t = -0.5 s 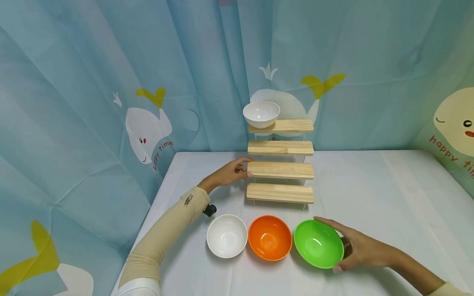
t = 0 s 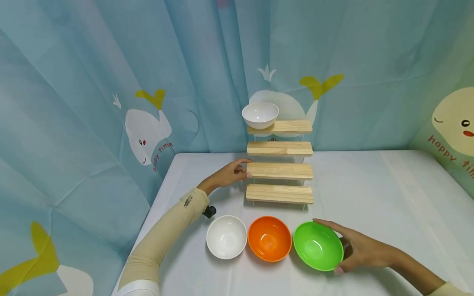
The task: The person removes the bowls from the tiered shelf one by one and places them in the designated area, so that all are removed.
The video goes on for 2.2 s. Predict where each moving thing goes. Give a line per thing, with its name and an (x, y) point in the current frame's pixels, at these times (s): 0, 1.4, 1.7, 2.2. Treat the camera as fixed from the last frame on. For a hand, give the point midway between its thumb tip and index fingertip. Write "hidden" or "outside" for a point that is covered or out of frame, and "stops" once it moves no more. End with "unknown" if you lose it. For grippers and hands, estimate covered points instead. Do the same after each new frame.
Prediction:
right hand: (334, 242) (355, 182) (343, 151) (306, 117)

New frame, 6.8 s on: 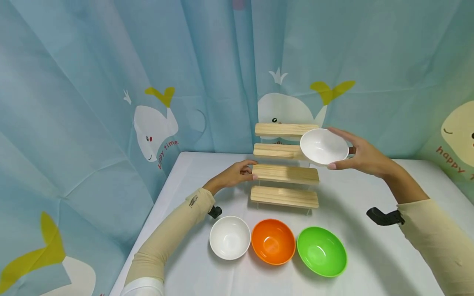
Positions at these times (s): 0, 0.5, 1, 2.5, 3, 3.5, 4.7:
white bowl: (324, 147) (337, 160) (344, 169) (373, 214) (380, 233) (378, 250) (377, 258)
right hand: (338, 148) (351, 160) (359, 169) (389, 214) (398, 233) (395, 248) (394, 255)

